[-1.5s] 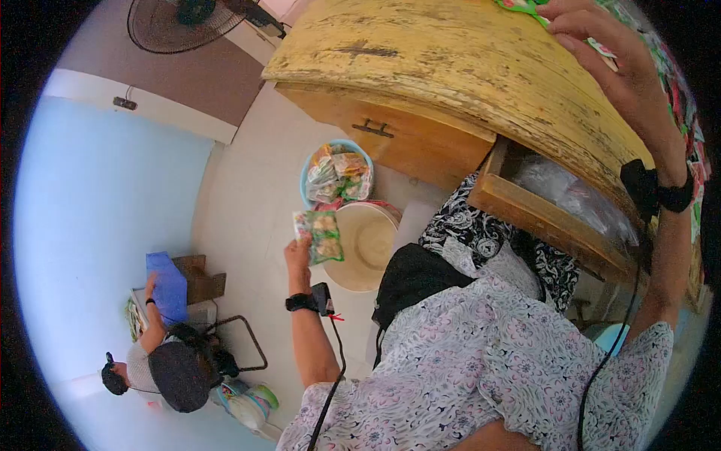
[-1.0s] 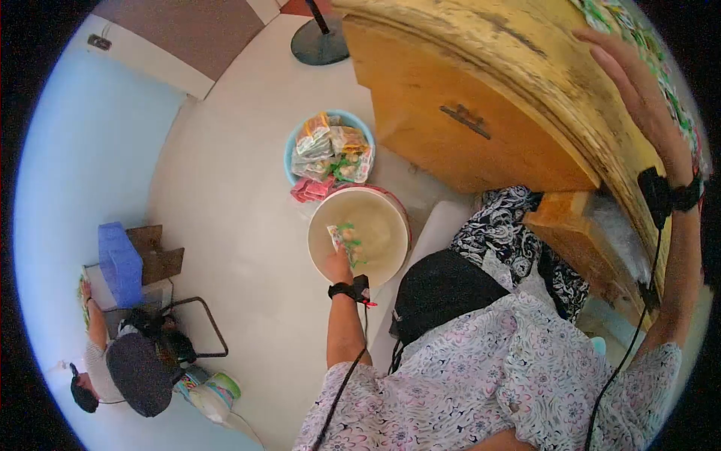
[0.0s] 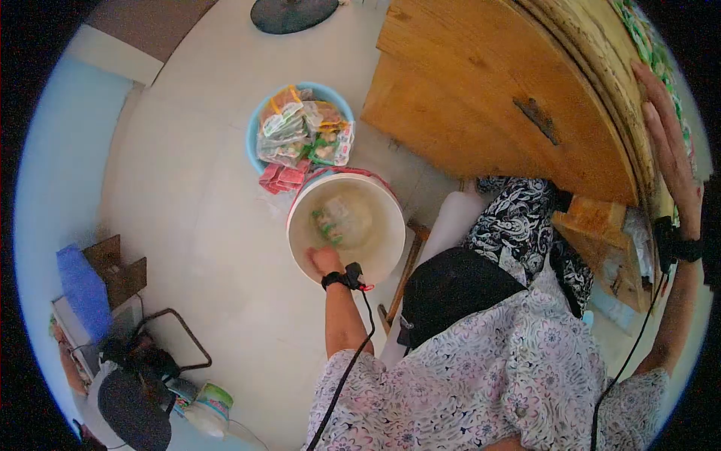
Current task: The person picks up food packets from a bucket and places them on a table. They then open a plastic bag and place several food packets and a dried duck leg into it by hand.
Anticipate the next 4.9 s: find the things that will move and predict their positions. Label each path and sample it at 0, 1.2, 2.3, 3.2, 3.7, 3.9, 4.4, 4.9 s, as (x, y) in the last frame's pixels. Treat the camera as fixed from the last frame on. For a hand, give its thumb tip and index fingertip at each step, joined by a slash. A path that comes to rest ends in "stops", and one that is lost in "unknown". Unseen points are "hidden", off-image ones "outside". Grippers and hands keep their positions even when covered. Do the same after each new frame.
clear plastic zip bag: hidden hidden hidden (625, 254) (670, 264) (669, 241) (685, 164) (678, 151)
left hand: (326, 255)/(323, 257) (399, 165)/(403, 163) (688, 221)/(684, 202) (671, 191)/(666, 187) (674, 240)/(673, 229) (673, 231)/(673, 220) (687, 160)/(685, 156) (691, 141)/(685, 140)
right hand: (647, 107)/(638, 71) (436, 397)/(425, 379) (589, 425)/(579, 424) (625, 265)/(626, 267) (684, 265)/(679, 263) (697, 235)/(695, 229) (690, 189)/(699, 173) (680, 192)/(679, 189)

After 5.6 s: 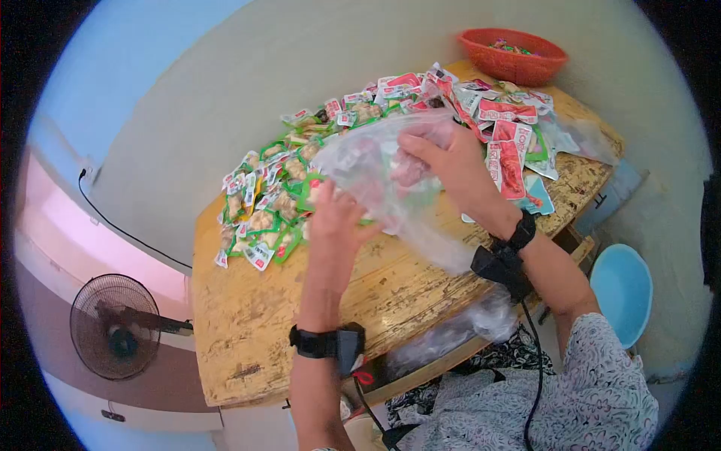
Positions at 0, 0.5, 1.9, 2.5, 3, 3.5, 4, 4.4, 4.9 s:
clear plastic zip bag: (389, 186) (388, 185) (288, 308) (282, 307) (294, 302) (311, 287) (325, 290) (325, 296) (328, 290)
green-edged food packet: (327, 194) (327, 194) (327, 194) (331, 195) (334, 193) (344, 183) (346, 191) (347, 179) (407, 210)
left hand: (351, 198)/(355, 175) (339, 205)/(337, 196) (330, 290)/(324, 271) (375, 269)/(333, 282) (343, 264)/(338, 270) (331, 248)/(330, 251) (366, 280)/(352, 249) (368, 288)/(373, 250) (362, 272)/(358, 263)
right hand: (402, 144)/(396, 142) (441, 126)/(433, 123) (354, 276)/(349, 263) (355, 193)/(358, 178) (350, 209)/(348, 180) (362, 173)/(359, 160) (357, 194)/(348, 179) (358, 159)/(372, 157) (414, 185)/(416, 183)

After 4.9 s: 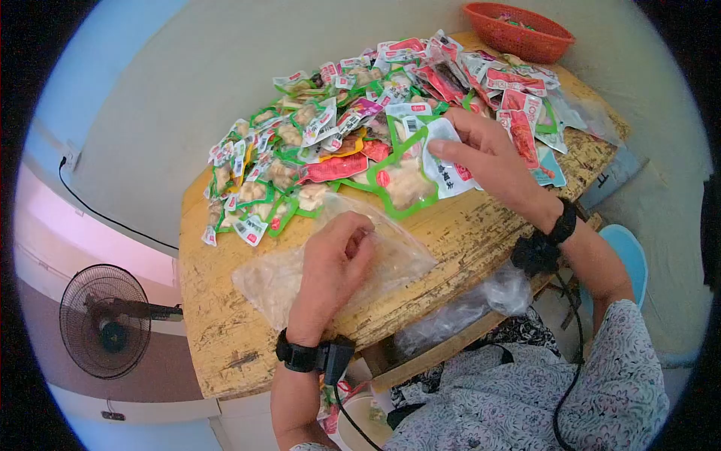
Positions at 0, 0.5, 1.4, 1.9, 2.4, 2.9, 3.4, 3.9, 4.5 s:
clear plastic zip bag: (332, 265) (327, 266) (273, 280) (268, 284) (269, 301) (283, 292) (284, 296) (287, 295) (276, 299)
green-edged food packet: (419, 175) (391, 197) (288, 289) (280, 297) (285, 314) (266, 317) (273, 319) (274, 319) (260, 326)
green-edged food packet: (446, 133) (446, 133) (446, 133) (446, 133) (446, 133) (446, 133) (446, 133) (421, 127) (396, 181)
left hand: (371, 243)/(366, 233) (358, 234)/(354, 227) (348, 236)/(344, 223) (337, 234)/(329, 224) (331, 231)/(325, 222) (330, 225)/(328, 218) (331, 226)/(330, 216) (331, 228)/(330, 215) (330, 225)/(323, 219)
right hand: (435, 145)/(434, 144) (437, 165)/(441, 164) (363, 233)/(346, 225) (354, 247)/(335, 229) (362, 258)/(344, 248) (436, 118)/(426, 110) (451, 152)/(422, 105) (431, 105)/(427, 96) (415, 169)/(387, 126)

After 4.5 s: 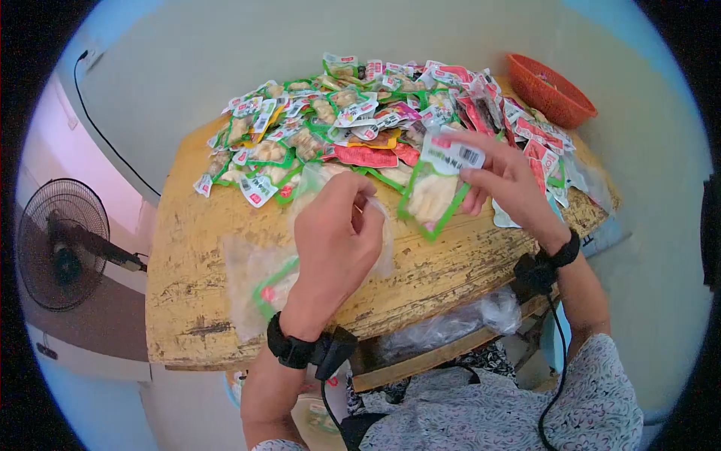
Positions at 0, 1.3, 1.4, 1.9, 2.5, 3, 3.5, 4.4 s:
clear plastic zip bag: (287, 265) (293, 261) (292, 264) (297, 266) (305, 254) (299, 246) (316, 238) (299, 242)
green-edged food packet: (282, 288) (282, 288) (282, 288) (277, 295) (286, 290) (289, 285) (320, 280) (307, 266)
green-edged food packet: (439, 183) (415, 204) (414, 212) (335, 236) (323, 239) (309, 232) (301, 231) (286, 231)
left hand: (371, 202)/(368, 194) (376, 211)/(378, 197) (380, 216)/(383, 202) (390, 225)/(386, 203) (399, 226)/(399, 206) (400, 222)/(398, 211) (309, 176)/(289, 134) (306, 283)/(290, 247)
right hand: (464, 177)/(448, 132) (414, 182)/(415, 180) (400, 193)/(397, 188) (385, 231)/(369, 205) (340, 223)/(312, 190) (341, 204)/(318, 179) (332, 245)/(315, 189) (362, 247)/(354, 241)

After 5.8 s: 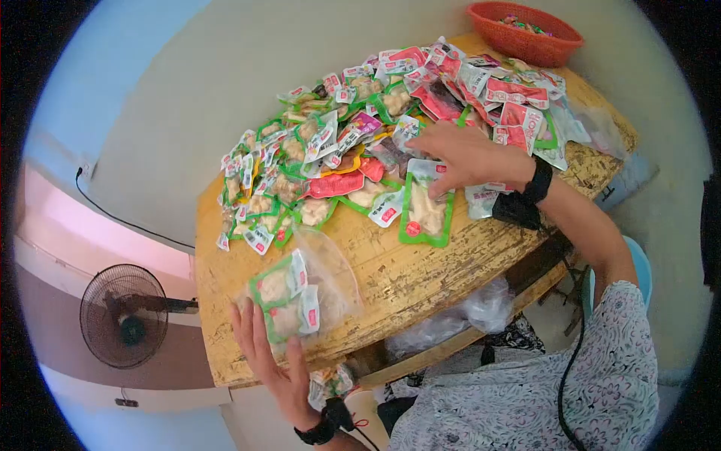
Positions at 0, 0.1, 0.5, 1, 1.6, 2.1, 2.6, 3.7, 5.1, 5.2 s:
clear plastic zip bag: (302, 293) (299, 290) (299, 290) (289, 299) (272, 310) (270, 315) (269, 320) (272, 318) (269, 329) (272, 326)
green-edged food packet: (291, 317) (288, 319) (288, 319) (279, 323) (269, 330) (263, 339) (262, 344) (259, 339) (240, 356) (238, 352)
green-edged food packet: (278, 282) (277, 283) (277, 283) (273, 288) (261, 298) (254, 309) (250, 313) (260, 306) (249, 318) (251, 315)
green-edged food packet: (428, 204) (427, 205) (427, 221) (393, 252) (327, 289) (307, 294) (296, 302) (308, 307) (281, 340) (277, 342)
left hand: (298, 335)/(258, 307) (317, 332)/(276, 305) (352, 300)/(322, 292) (330, 311)/(321, 308) (326, 317)/(311, 307) (318, 333)/(302, 325) (320, 337)/(303, 330) (272, 340)/(280, 329) (302, 355)/(292, 349) (302, 355)/(288, 350)
right hand: (434, 186)/(411, 144) (436, 193)/(412, 147) (441, 191)/(443, 178) (430, 229)/(411, 190) (357, 282)/(344, 247) (334, 285)/(329, 250) (322, 300)/(314, 269) (354, 294)/(336, 275) (317, 332)/(301, 299) (318, 330)/(302, 298)

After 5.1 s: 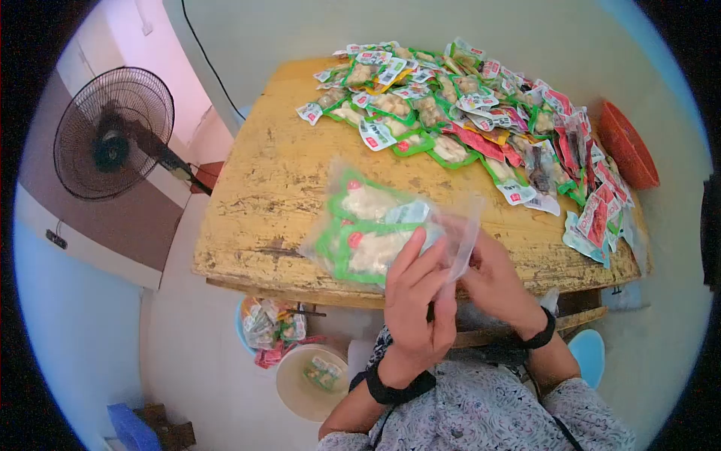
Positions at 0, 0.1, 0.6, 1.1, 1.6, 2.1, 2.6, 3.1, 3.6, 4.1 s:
clear plastic zip bag: (389, 231) (396, 229) (392, 224) (382, 224) (382, 224) (394, 226) (430, 228) (427, 223) (427, 223) (421, 222)
green-edged food packet: (375, 204) (380, 202) (384, 197) (380, 197) (379, 197) (393, 198) (430, 202) (428, 199) (429, 199) (419, 198)
green-edged food packet: (381, 253) (380, 252) (365, 245) (362, 246) (363, 248) (371, 247) (403, 246) stops
green-edged food packet: (381, 133) (381, 133) (381, 133) (381, 133) (430, 123) (491, 116) (537, 203) (523, 235) (514, 242) (523, 237)
left hand: (444, 280)/(446, 268) (440, 280)/(439, 266) (429, 262)/(432, 248) (422, 262)/(421, 246) (423, 260)/(422, 244) (423, 262)/(423, 243) (461, 255)/(465, 238) (461, 248)/(460, 232) (459, 254)/(460, 236) (458, 250)/(455, 238)
right hand: (443, 263)/(440, 219) (452, 260)/(449, 218) (445, 245)/(439, 232) (415, 135)/(409, 130) (385, 133)/(379, 130) (526, 118)/(526, 114) (558, 194)/(558, 194) (544, 269)/(539, 251) (529, 256)/(540, 224) (544, 228)/(552, 223)

